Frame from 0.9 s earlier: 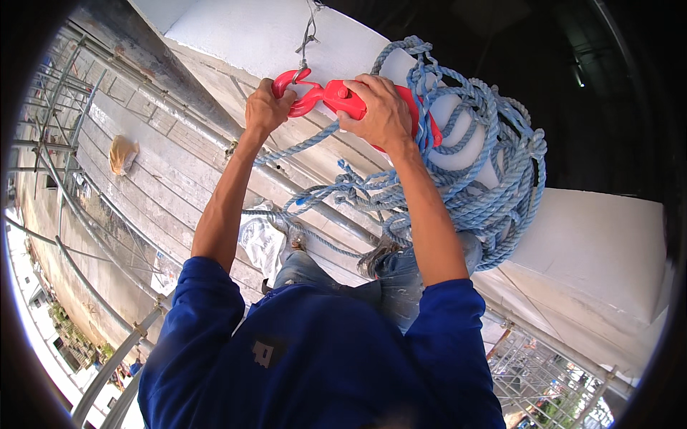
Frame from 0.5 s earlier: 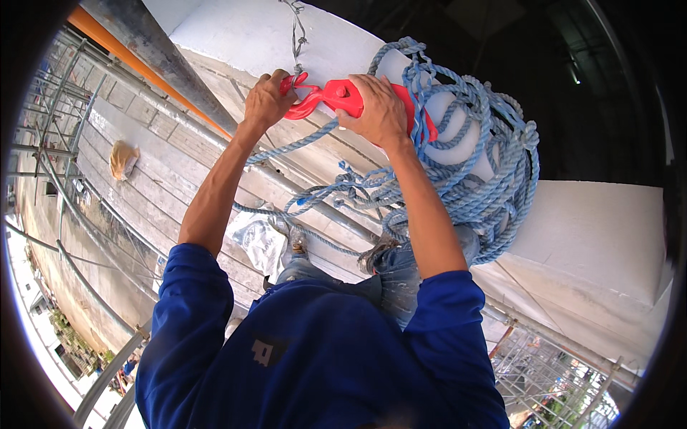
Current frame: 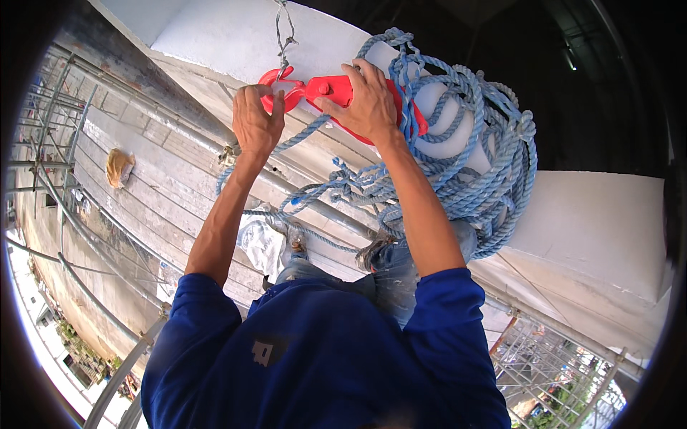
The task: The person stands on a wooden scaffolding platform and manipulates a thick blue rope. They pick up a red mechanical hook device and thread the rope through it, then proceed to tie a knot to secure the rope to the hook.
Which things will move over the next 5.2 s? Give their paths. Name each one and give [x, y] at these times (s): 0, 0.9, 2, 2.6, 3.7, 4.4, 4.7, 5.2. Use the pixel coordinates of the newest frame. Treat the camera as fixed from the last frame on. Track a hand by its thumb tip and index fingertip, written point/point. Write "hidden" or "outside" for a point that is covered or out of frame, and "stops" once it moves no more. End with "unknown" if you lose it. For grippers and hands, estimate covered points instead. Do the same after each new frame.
red pulley block with hook: [338, 97] [324, 109] [324, 109] [325, 108] [316, 111] [313, 121] stops
thick blue rope: [456, 163] [449, 166] [444, 169] [444, 167] [452, 175] [424, 171] [450, 169] [438, 174]
left hand: [284, 94]/[268, 86] [303, 125]/[311, 123] [321, 119]/[312, 107] [290, 143]/[290, 140] [301, 135]/[299, 136] [279, 158]/[289, 163] [311, 162]/[317, 160] [311, 158]/[322, 163]
right hand: [324, 101]/[348, 68] [328, 57]/[334, 40] [311, 218]/[308, 197] [326, 123]/[321, 87] [337, 126]/[352, 63] [372, 46]/[391, 41] [386, 163]/[413, 155] [344, 136]/[338, 142]

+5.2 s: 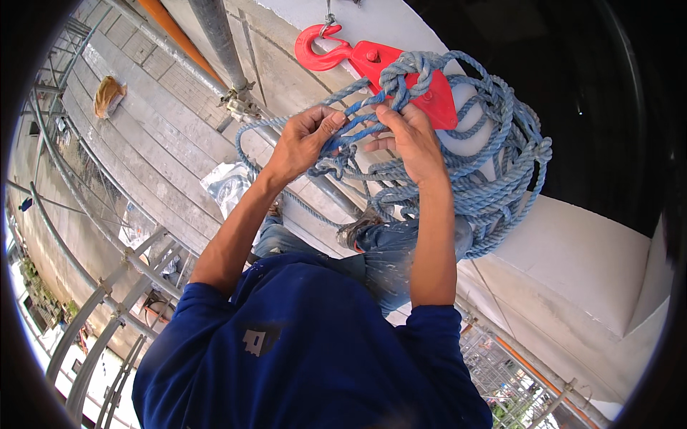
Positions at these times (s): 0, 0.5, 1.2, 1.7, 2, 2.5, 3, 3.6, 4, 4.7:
red pulley block with hook: [381, 66] [381, 66] [392, 75] [403, 83] [418, 89] [393, 88] [387, 87] [387, 86] [387, 84] [386, 80]
thick blue rope: [456, 166] [460, 170] [459, 167] [468, 165] stops
left hand: [341, 115]/[347, 125] [314, 90]/[300, 94] [324, 88]/[305, 85] [330, 58]/[325, 52] [368, 20]/[367, 18] [388, 13]/[396, 22] outside/[392, 3] [389, 86]/[368, 35] [386, 79]/[375, 39] [467, 45]/[455, 37]
right hand: [384, 103]/[373, 107] [381, 117]/[386, 112] [311, 53]/[324, 9] [310, 97]/[320, 32] [325, 111]/[322, 49] [308, 88]/[312, 43] [403, 23]/[407, 28] [426, 23]/[409, 33] [457, 28]/[437, 31] [381, 83]/[430, 50]

